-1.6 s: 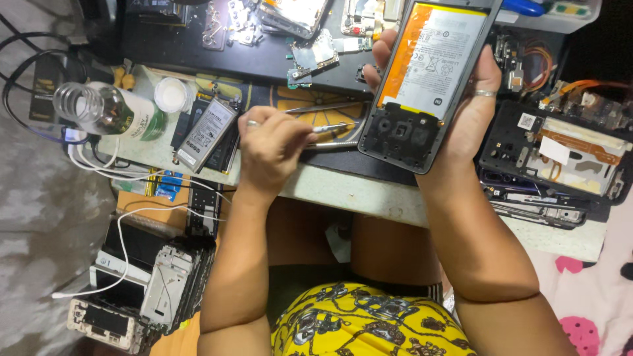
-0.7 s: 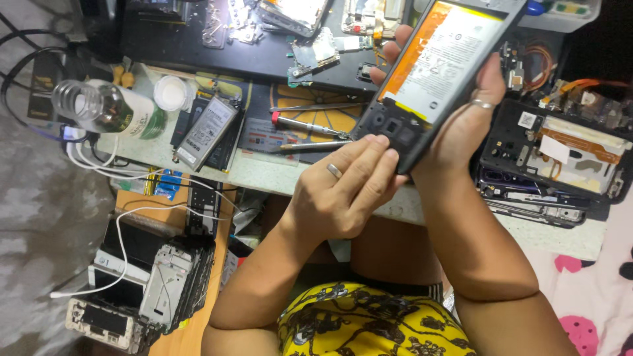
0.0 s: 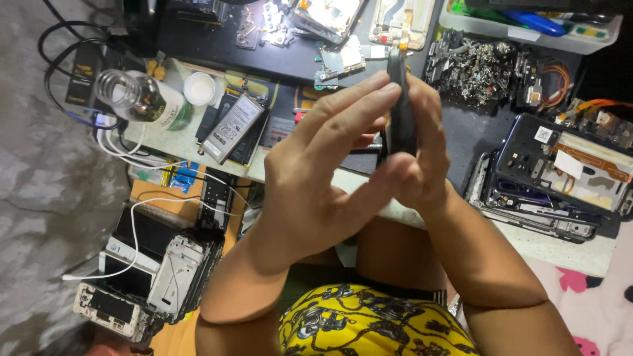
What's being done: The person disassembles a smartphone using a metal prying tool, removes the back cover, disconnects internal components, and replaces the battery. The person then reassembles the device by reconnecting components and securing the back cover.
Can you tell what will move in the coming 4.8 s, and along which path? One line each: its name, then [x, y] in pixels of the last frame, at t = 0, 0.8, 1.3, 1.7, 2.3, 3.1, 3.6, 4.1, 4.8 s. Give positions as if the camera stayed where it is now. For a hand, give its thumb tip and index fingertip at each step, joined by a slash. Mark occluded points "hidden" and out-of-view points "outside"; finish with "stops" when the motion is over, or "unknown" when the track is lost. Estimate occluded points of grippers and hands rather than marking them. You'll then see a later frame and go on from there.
black smartphone body with screen: [400, 104] [394, 153] [408, 165] [405, 153] [400, 151] [414, 51] [403, 54] [382, 70] [368, 65]
left hand: [400, 161]/[381, 97] [326, 178]/[348, 141] [333, 173]/[348, 159] [331, 159]/[347, 143] [325, 172]/[349, 147] [365, 144]/[365, 126] [357, 144]/[355, 121] [356, 114]/[346, 84] [350, 97]/[337, 37]
right hand: [397, 167]/[417, 86] [364, 172]/[362, 138] [378, 174]/[361, 156] [373, 171]/[358, 152] [396, 166]/[459, 113] [367, 143]/[435, 45] [364, 148]/[424, 47] [357, 148]/[412, 56] [351, 159]/[400, 65]

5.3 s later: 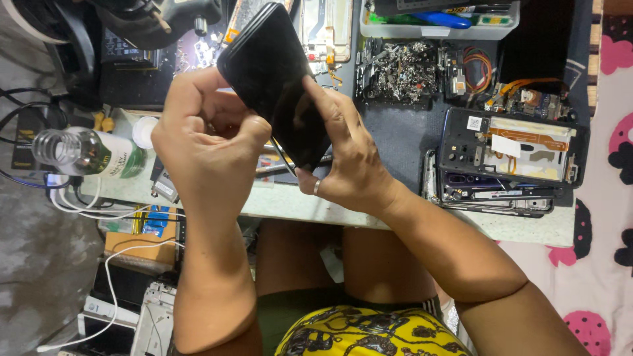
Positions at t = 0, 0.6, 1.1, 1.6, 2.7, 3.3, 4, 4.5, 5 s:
black smartphone body with screen: [280, 89] [258, 130] [258, 138] [258, 136] [308, 104] [326, 107] [334, 109] [323, 108] [327, 106]
left hand: [262, 108]/[242, 83] [294, 163]/[203, 66] [290, 149]/[219, 90] [275, 136]/[216, 77] [242, 124]/[248, 120] [266, 133]/[276, 129] [273, 136]/[282, 129] [277, 137]/[283, 132] [278, 136]/[278, 121]
right hand: [303, 173]/[313, 81] [302, 202]/[279, 116] [299, 204]/[279, 115] [301, 198]/[276, 112] [356, 151]/[304, 106] [368, 128]/[323, 106] [382, 139]/[322, 109] [371, 122]/[327, 112] [357, 122]/[317, 104]

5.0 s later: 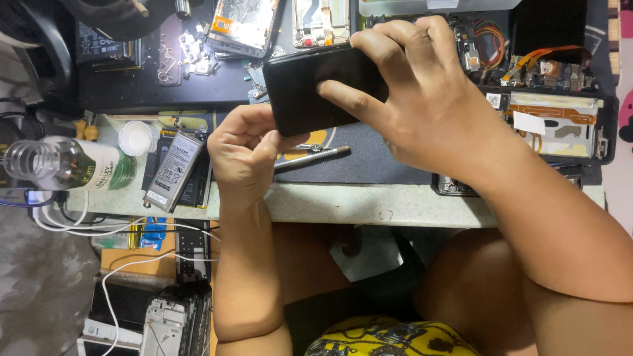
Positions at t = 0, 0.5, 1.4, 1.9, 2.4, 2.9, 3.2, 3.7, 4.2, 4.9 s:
black smartphone body with screen: [334, 89] [314, 87] [286, 115] [294, 127] [292, 127] [288, 126] [286, 127] [297, 125] [308, 106] [536, 58]
black plastic phone midframe: hidden hidden hidden [291, 133] [285, 133] [277, 131] [273, 132] [265, 133] [247, 125] [300, 84]
left hand: [280, 128]/[279, 112] [252, 119]/[253, 102] [291, 162]/[232, 77] [297, 154]/[235, 69] [286, 135]/[238, 64] [280, 138]/[225, 64] [275, 137]/[223, 65] [249, 133]/[235, 66] [190, 117]/[239, 69] [259, 60]/[280, 51]
right hand: [371, 104]/[324, 84] [352, 114]/[311, 85] [324, 184]/[293, 91] [321, 190]/[296, 97] [313, 187]/[295, 95] [306, 183]/[294, 92] [301, 181]/[293, 90] [303, 171]/[305, 91] [318, 152]/[327, 70] [606, 95]/[495, 36]

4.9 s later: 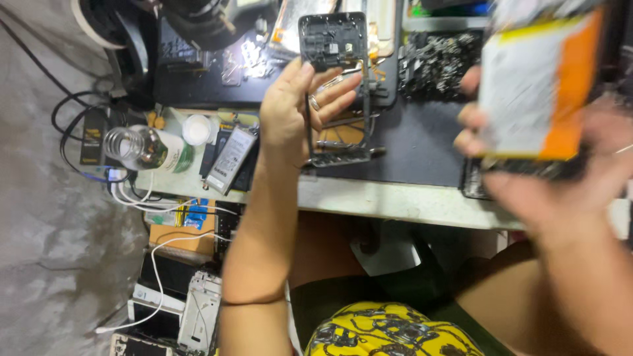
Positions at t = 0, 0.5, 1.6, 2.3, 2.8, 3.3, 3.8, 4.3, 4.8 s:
black smartphone body with screen: [539, 79] [418, 167] [408, 145] [405, 145] [402, 146] [418, 135] [424, 133] [413, 136] [399, 143]
black plastic phone midframe: [335, 89] [356, 30] [374, 61] stops
white battery with orange tab: [536, 87] [406, 188] [401, 173] [399, 173] [396, 173] [396, 150] [403, 151] [392, 150] [347, 123]
left hand: [303, 67]/[321, 60] outside [394, 175]/[379, 141] [394, 172]/[378, 133] [400, 186]/[377, 141] [390, 132]/[381, 95] [409, 161]/[399, 114] [390, 158]/[389, 121] [353, 128]/[346, 110]
right hand: [592, 112]/[508, 59] [447, 194]/[414, 162] [438, 156]/[413, 140] [433, 160]/[412, 140] [424, 167]/[411, 144] [425, 168]/[417, 145] [419, 169]/[419, 143] [414, 175]/[416, 149] [415, 175]/[413, 153]

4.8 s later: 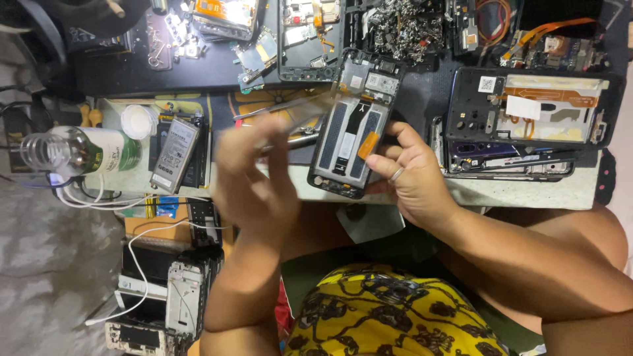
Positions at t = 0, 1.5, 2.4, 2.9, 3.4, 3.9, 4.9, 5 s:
black smartphone body with screen: [356, 124] [365, 134] [365, 137] [372, 168] [340, 167] [359, 167] [345, 175] [343, 176]
white battery with orange tab: [292, 111] hidden hidden hidden hidden outside stops
right hand: [374, 159]/[373, 132] [375, 155]/[378, 129] [372, 161]/[380, 130] [358, 193]/[358, 174] [334, 272]/[323, 268] [380, 137]/[375, 131] [474, 27]/[474, 21] [437, 76]/[434, 70]

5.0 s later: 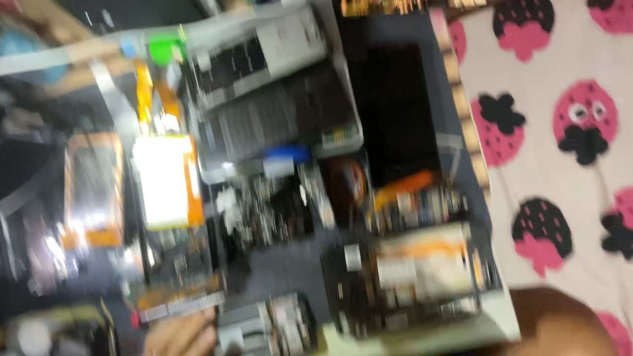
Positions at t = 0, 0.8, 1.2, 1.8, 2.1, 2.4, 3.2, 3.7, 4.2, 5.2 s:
black smartphone body with screen: [262, 329] outside outside outside outside outside outside outside outside outside
left hand: [215, 327]/[211, 317] outside outside outside outside outside outside outside/[101, 354] outside outside
right hand: [314, 209]/[311, 204] outside outside [280, 347]/[260, 336] [279, 348]/[258, 338] [279, 347]/[268, 342] outside outside outside outside/[161, 318]

